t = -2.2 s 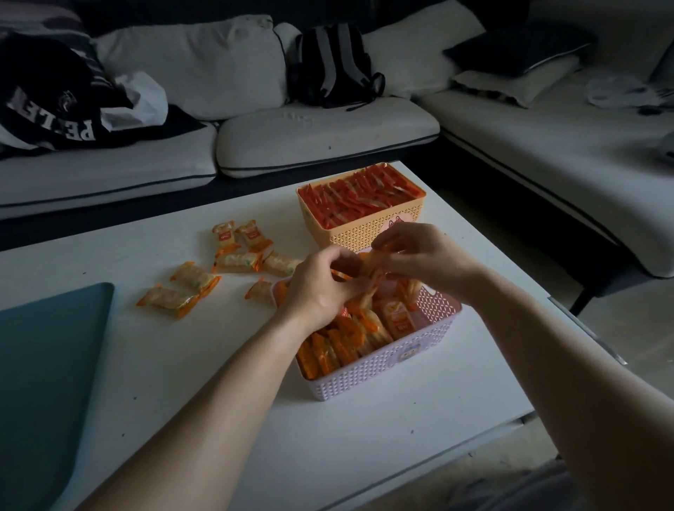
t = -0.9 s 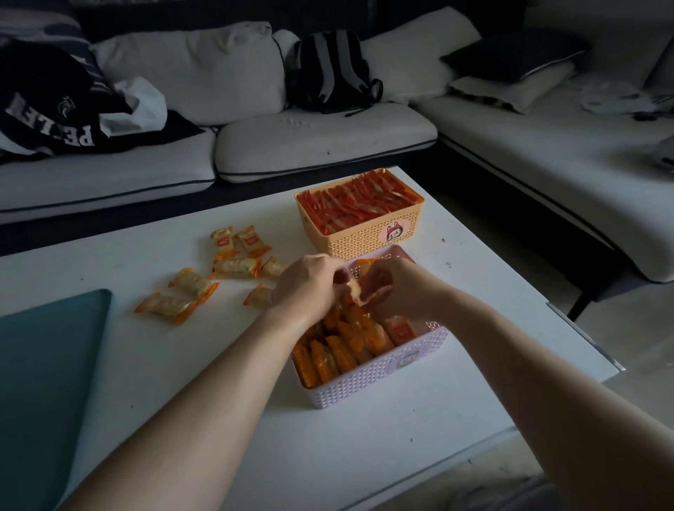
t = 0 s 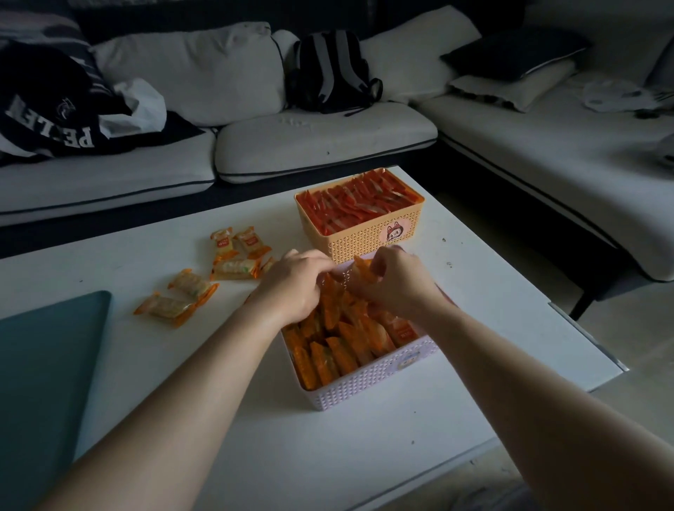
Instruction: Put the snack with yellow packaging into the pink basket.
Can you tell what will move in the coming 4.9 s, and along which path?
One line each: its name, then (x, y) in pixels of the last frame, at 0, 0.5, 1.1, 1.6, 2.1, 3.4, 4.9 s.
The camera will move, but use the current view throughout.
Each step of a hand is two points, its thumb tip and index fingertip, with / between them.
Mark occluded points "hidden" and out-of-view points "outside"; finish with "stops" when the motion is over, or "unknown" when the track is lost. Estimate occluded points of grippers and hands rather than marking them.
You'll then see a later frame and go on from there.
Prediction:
yellow snack packet: (363, 277) (360, 293) hidden hidden hidden hidden hidden
yellow snack packet: hidden (417, 272) (379, 282) (371, 286) (371, 288) hidden hidden
left hand: (311, 276)/(346, 266) (335, 275)/(340, 269) (344, 282)/(348, 276) (354, 284)/(360, 256) (366, 277)/(373, 275) (317, 282)/(308, 272) (370, 303)/(373, 287)
right hand: (353, 272)/(374, 275) (372, 293)/(350, 299) (381, 279)/(375, 249) (383, 279)/(362, 266) (407, 273)/(395, 259) (378, 282)/(379, 281) (385, 308)/(386, 301)

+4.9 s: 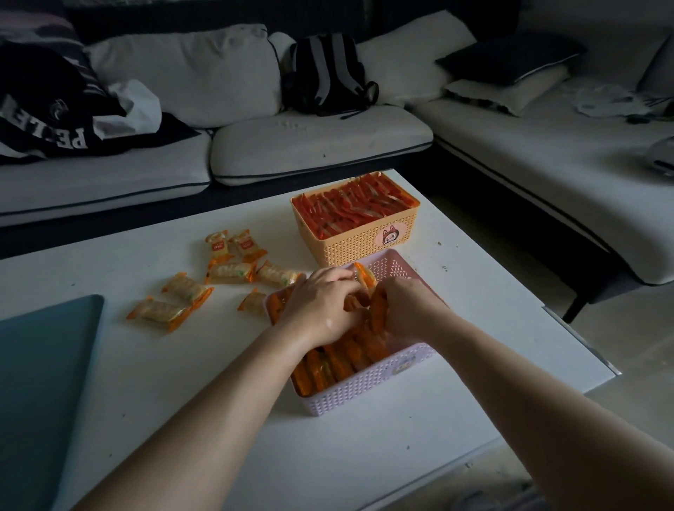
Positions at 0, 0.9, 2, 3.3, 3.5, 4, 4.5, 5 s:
pink perforated basket: (356, 341) (356, 341) (356, 341) (356, 341) (356, 341) (356, 341) (356, 341) (341, 351)
bunch of yellow snack packets: (216, 278) (216, 278) (193, 275) (168, 297) (197, 271) (393, 279) (373, 296) (353, 308)
left hand: (365, 308)/(369, 292) (229, 306)/(251, 282) (165, 316)/(159, 306) (148, 290)/(162, 289) (179, 262)/(190, 257) (385, 235)/(371, 245) (376, 287)/(335, 265) (333, 287)/(317, 274)
right hand: (380, 312)/(382, 306) (304, 251)/(303, 258) (231, 281)/(230, 271) (157, 293)/(176, 283) (194, 269)/(211, 256) (392, 237)/(387, 260) (403, 241)/(396, 251) (396, 295)/(401, 310)

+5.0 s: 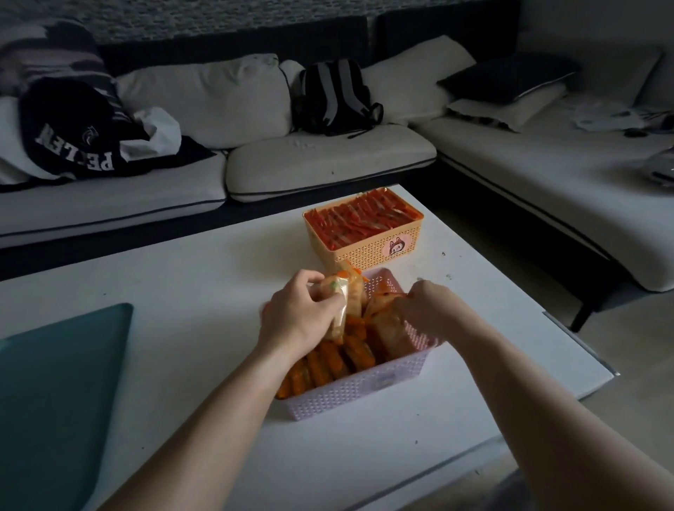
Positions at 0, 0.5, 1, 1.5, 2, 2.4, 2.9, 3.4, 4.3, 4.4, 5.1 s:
pink perforated basket: (353, 353) (241, 373) stops
bunch of yellow snack packets: (363, 311) (250, 353) hidden hidden hidden hidden hidden hidden hidden hidden hidden
left hand: (345, 291)/(331, 280) (227, 351)/(224, 317) (245, 377)/(267, 372) (274, 382)/(283, 346) (259, 368)/(266, 346) (281, 373)/(276, 335) (275, 353)/(271, 318) (280, 355)/(275, 312) (306, 348)/(298, 318) (304, 351)/(299, 321) (291, 352)/(287, 326)
right hand: (402, 300)/(408, 313) (223, 334)/(221, 307) (288, 336)/(273, 314) (283, 364)/(281, 347) (299, 353)/(296, 338) (279, 333)/(295, 337) (313, 350)/(297, 319) (321, 327)/(320, 304) (326, 334)/(316, 328) (318, 357)/(310, 341) (321, 368)/(306, 337)

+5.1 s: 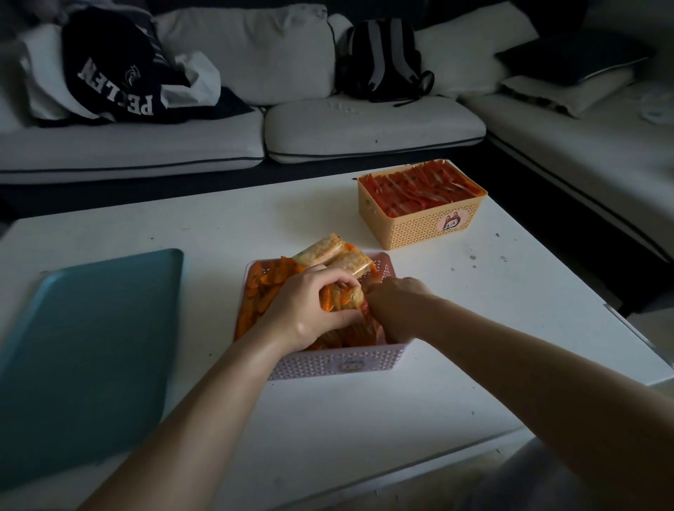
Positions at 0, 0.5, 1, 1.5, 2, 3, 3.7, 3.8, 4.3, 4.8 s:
yellow snack packet: (351, 264) (351, 264) (351, 264) (351, 264) (351, 264) (351, 264) (382, 284) (379, 283) (397, 234) (377, 269)
yellow snack packet: hidden hidden (394, 290) (392, 304) (395, 307) (397, 326) stops
left hand: (364, 311)/(360, 286) (363, 311)/(360, 284) (379, 323)/(374, 296) (387, 323)/(379, 314) (375, 322)/(369, 302) (356, 288)/(369, 298) (355, 313)/(346, 276) (347, 285)/(348, 271) (344, 284)/(338, 270) (342, 294)/(337, 276)
right hand: (380, 332)/(364, 301) (374, 336)/(359, 305) (390, 300)/(375, 267) (380, 295)/(376, 261) (374, 259)/(416, 270) (389, 304)/(398, 300) (369, 281)/(370, 265) (357, 290)/(364, 270) (376, 236)/(390, 236) (370, 257)/(377, 282)

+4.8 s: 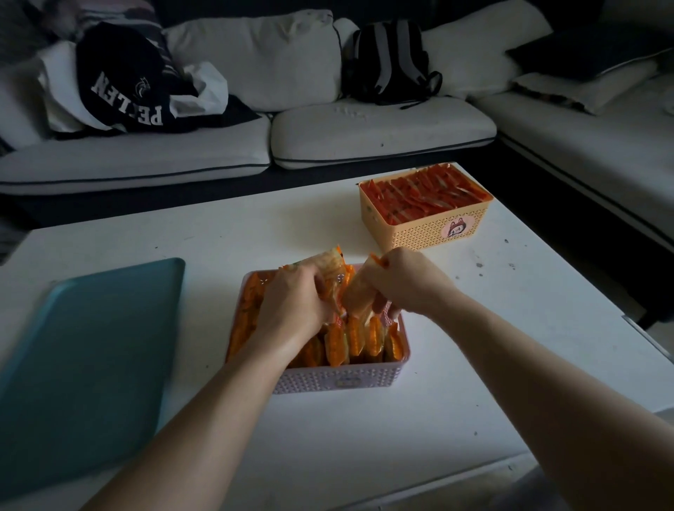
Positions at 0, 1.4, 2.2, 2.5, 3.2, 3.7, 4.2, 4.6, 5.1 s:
pink perforated basket: (319, 333) (319, 333) (319, 333) (319, 333) (319, 333) (319, 333) (231, 333) (64, 327) (62, 309)
yellow snack packet: (320, 262) (320, 262) (320, 271) (346, 250) (364, 291) hidden hidden hidden hidden
yellow snack packet: (363, 287) (363, 300) (362, 304) (362, 304) hidden hidden hidden hidden hidden
left hand: (337, 307)/(331, 288) (359, 304)/(343, 281) (318, 285)/(315, 248) (357, 259)/(344, 232) (364, 286)/(359, 284) (266, 290)/(238, 285) (168, 317)/(172, 329) outside/(5, 312) outside/(1, 326)
right hand: (365, 268)/(373, 294) (368, 298)/(349, 285) (377, 298)/(353, 294) (358, 232)/(354, 216) (355, 287)/(362, 274) (369, 297)/(372, 315) (306, 286)/(311, 302) (165, 284)/(166, 299) (142, 271)/(142, 286)

